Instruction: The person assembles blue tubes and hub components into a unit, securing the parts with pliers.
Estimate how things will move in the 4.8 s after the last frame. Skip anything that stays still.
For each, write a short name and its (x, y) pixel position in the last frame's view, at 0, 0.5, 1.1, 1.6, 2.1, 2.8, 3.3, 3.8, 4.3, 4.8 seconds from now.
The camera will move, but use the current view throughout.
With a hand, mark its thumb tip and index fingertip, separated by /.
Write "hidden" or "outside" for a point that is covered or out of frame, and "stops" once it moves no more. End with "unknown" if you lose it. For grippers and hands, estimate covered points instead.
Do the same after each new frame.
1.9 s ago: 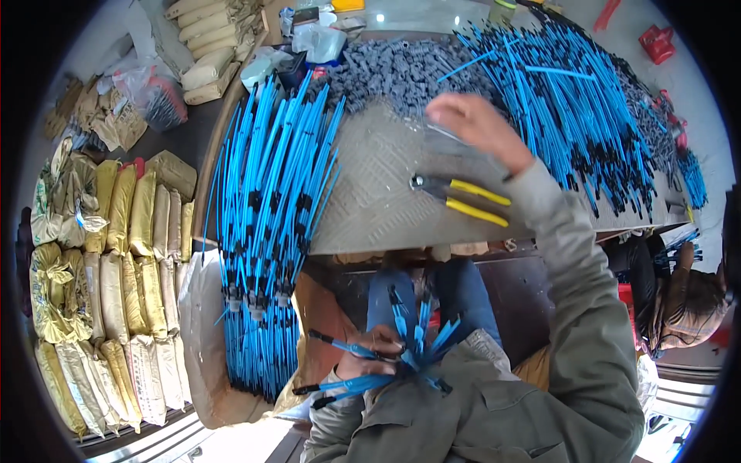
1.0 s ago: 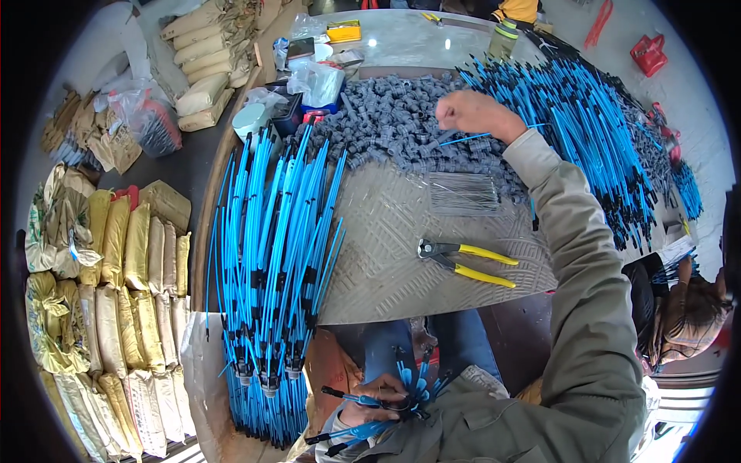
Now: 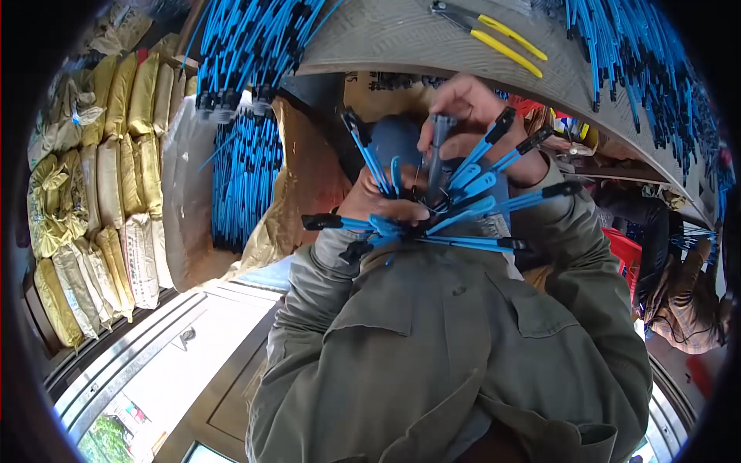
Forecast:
bundle of blue ribs with black joints: (423, 220) (432, 228) (426, 231) (422, 233) (420, 232) (420, 235) (421, 236) (428, 247) (432, 254) (440, 251)
gray plastic hub: (440, 139) (443, 206) (446, 222) (437, 225) (434, 218) (423, 224) (421, 225) (430, 240) (442, 249) (449, 243)
left hand: (422, 225)/(435, 201) (435, 237)/(441, 211) (431, 236)/(431, 217) (430, 240)/(431, 221) (420, 247)/(415, 223) (421, 242)/(410, 218) (414, 245)/(412, 211) (425, 257)/(428, 223) (419, 250)/(422, 228) (427, 238)/(429, 224)
right hand: (444, 150)/(425, 109) (474, 216)/(444, 155) (459, 230)/(454, 211) (448, 230)/(446, 212) (443, 212)/(437, 205) (442, 230)/(433, 213) (445, 244)/(433, 208) (437, 253)/(440, 211) (454, 264)/(448, 236) (459, 262)/(456, 232)

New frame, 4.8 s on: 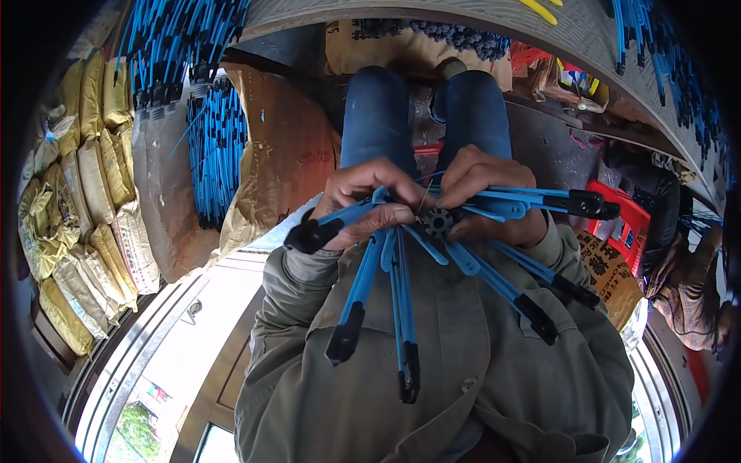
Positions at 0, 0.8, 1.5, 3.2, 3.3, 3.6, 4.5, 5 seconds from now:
bundle of blue ribs with black joints: (426, 231) (411, 199) (399, 187) (373, 222) (372, 224) (371, 227) (400, 247) (392, 239)
gray plastic hub: (437, 222) (414, 190) (407, 180) (377, 221) (374, 224) (369, 228) (404, 255) (392, 241)
left hand: (410, 216)/(412, 198) (396, 188)/(404, 177) (388, 210)/(371, 150) (393, 246)/(380, 188) (392, 251)/(382, 196) (396, 264)/(387, 210) (412, 272)/(410, 232) (412, 266)/(405, 219)
right hand: (449, 245)/(446, 208) (427, 217)/(422, 175) (397, 212)/(414, 178) (425, 214)/(406, 192) (419, 218)/(404, 201) (405, 228)/(397, 222) (433, 251)/(433, 239) (411, 248)/(411, 228)

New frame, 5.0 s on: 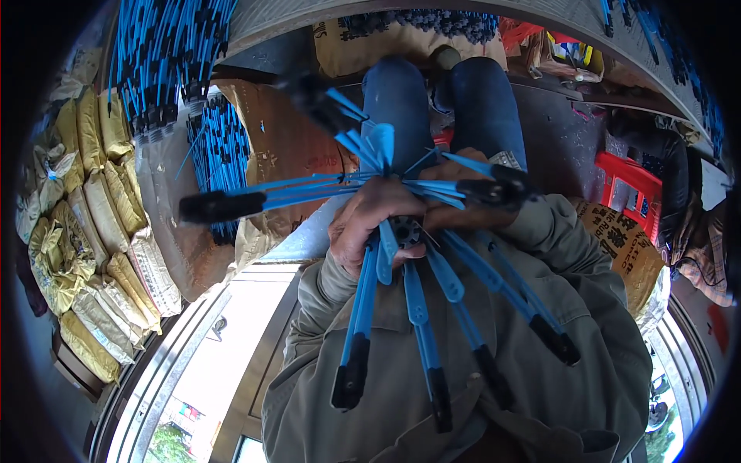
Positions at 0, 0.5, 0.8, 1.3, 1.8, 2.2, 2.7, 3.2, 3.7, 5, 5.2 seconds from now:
bundle of blue ribs with black joints: (405, 231) (395, 228) (397, 224) (374, 144) (379, 174) (394, 195) (387, 196) (397, 193) (401, 187) (397, 213) (408, 225)
gray plastic hub: (405, 233) (394, 229) (396, 226) (370, 152) (376, 173) (393, 195) (386, 196) (391, 197) (393, 194) (393, 216) (407, 226)
yellow-handled pliers: hidden hidden hidden outside (541, 1) (485, 135) (472, 155) (464, 152) (462, 155) (479, 204) (495, 225)
left hand: (429, 256)/(416, 209) (429, 250)/(411, 202) (432, 232)/(416, 195) (409, 154)/(390, 137) (419, 188)/(406, 154) (436, 211)/(415, 164) (437, 220)/(412, 165) (438, 221)/(408, 168) (442, 221)/(414, 165) (433, 251)/(432, 186) (437, 259)/(445, 198)
right hand: (426, 238)/(423, 218) (419, 241)/(406, 195) (414, 216)/(424, 199) outside (532, 47)/(516, 29) (494, 94)/(469, 81) (491, 122)/(469, 99) (475, 131)/(466, 123) (467, 129)/(460, 131) (520, 232)/(499, 173) (542, 231)/(506, 208)

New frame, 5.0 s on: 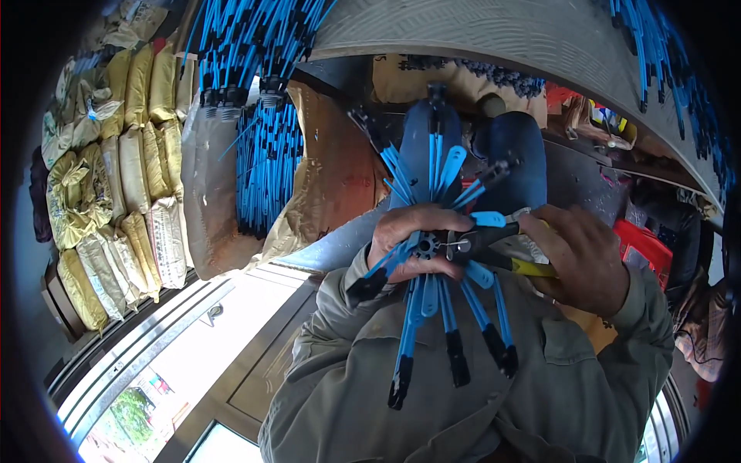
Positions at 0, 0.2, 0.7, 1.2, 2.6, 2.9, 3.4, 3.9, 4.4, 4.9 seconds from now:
bundle of blue ribs with black joints: (431, 243) (437, 254) (432, 243) (436, 241) (428, 233) (431, 242) (441, 234) (446, 149) (115, 106) (254, 3)
gray plastic hub: (426, 245) (437, 257) (431, 245) (429, 247) (418, 238) (424, 248) (433, 241) (435, 158) hidden hidden
yellow-handled pliers: (507, 248) (514, 269) (503, 230) (499, 232) (484, 267) (509, 258) (520, 242) (556, 147) outside (530, 4)
left hand: (454, 283)/(467, 226) (457, 291)/(475, 238) (467, 278)/(461, 218) (458, 281)/(457, 222) (427, 289)/(445, 234) (440, 296)/(453, 241) (452, 286)/(458, 232) (448, 199)/(445, 164) (72, 121)/(86, 90) outside
right hand: (534, 279)/(526, 224) (553, 282)/(524, 257) (533, 236)/(522, 208) (517, 243)/(516, 217) (519, 299)/(516, 308) (523, 285)/(526, 274) (551, 269)/(549, 240) (556, 166)/(562, 143) (547, 15)/(564, 1) (545, 44)/(561, 23)

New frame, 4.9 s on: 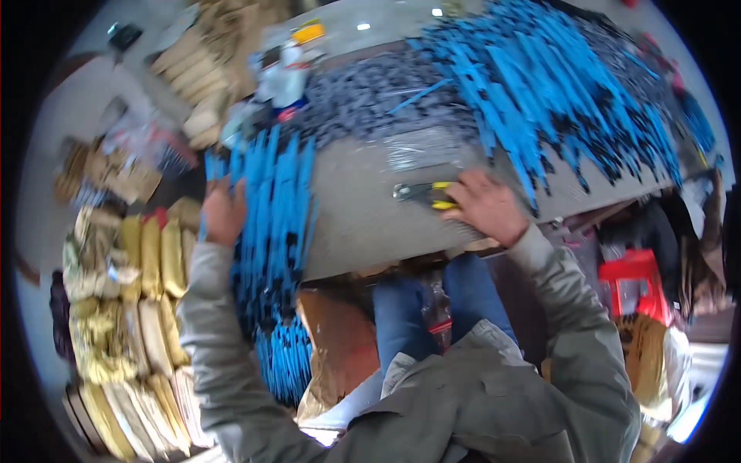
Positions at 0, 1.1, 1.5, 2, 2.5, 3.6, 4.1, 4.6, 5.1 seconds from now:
bundle of blue ribs with black joints: (252, 226) (235, 234) stops
yellow-handled pliers: (431, 194) (448, 193) stops
bunch of folded blue ribs: hidden (387, 235) (402, 256) (340, 279) (377, 272) (381, 311) (451, 303) (437, 267) (437, 249)
blue rib with black joints: hidden hidden hidden hidden hidden (550, 48) (629, 43) (476, 189) (451, 222)
left hand: (245, 181)/(232, 174) (407, 236)/(372, 208) (381, 228)/(373, 210) (318, 275)/(327, 256) (367, 236)/(396, 234) (336, 306)/(365, 286) (456, 288)/(476, 289) (418, 243)/(438, 204) (428, 214)/(435, 208)
right hand: (452, 215)/(458, 192) (435, 269)/(432, 248) (448, 271)/(446, 255) (485, 39)/(503, 37) (612, 160)/(606, 158) (547, 51)/(557, 52) (631, 69)/(632, 56) (496, 222)/(491, 187) (467, 245)/(461, 202)

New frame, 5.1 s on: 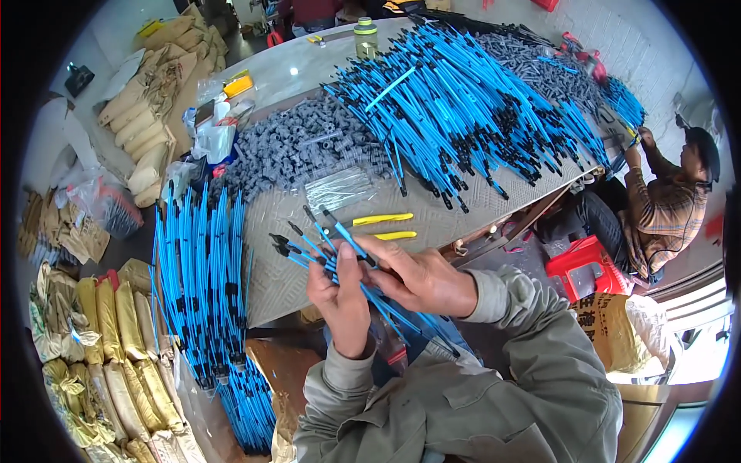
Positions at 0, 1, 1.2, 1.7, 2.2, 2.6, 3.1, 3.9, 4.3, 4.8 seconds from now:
bunch of folded blue ribs: (353, 281) (357, 313) (360, 310) (310, 285) (335, 285) (321, 253) (321, 317) (384, 330) (413, 305) (414, 288)
blue rib with black joints: hidden hidden (455, 55) (439, 155) (403, 94) (384, 201) hidden hidden hidden hidden
blue rib with black joints: hidden hidden hidden hidden hidden (495, 215) (459, 319) (459, 319) (459, 319) (451, 328)
left hand: (338, 251)/(345, 245) (345, 290)/(359, 282) (348, 288)/(365, 277) (289, 257)/(305, 233) (305, 254)/(320, 229) (290, 231)/(297, 209) (285, 269)/(292, 275) (381, 315)/(365, 307) (390, 272)/(394, 277) (419, 283)/(407, 282)
right hand: (382, 272)/(366, 236) (445, 74)/(454, 75) (450, 61)/(456, 61) (428, 148)/(437, 149) (402, 101)/(409, 99) (391, 232)/(392, 231) (500, 207)/(510, 196) (417, 359)/(416, 341) (488, 307)/(488, 307) (435, 330)/(439, 330)

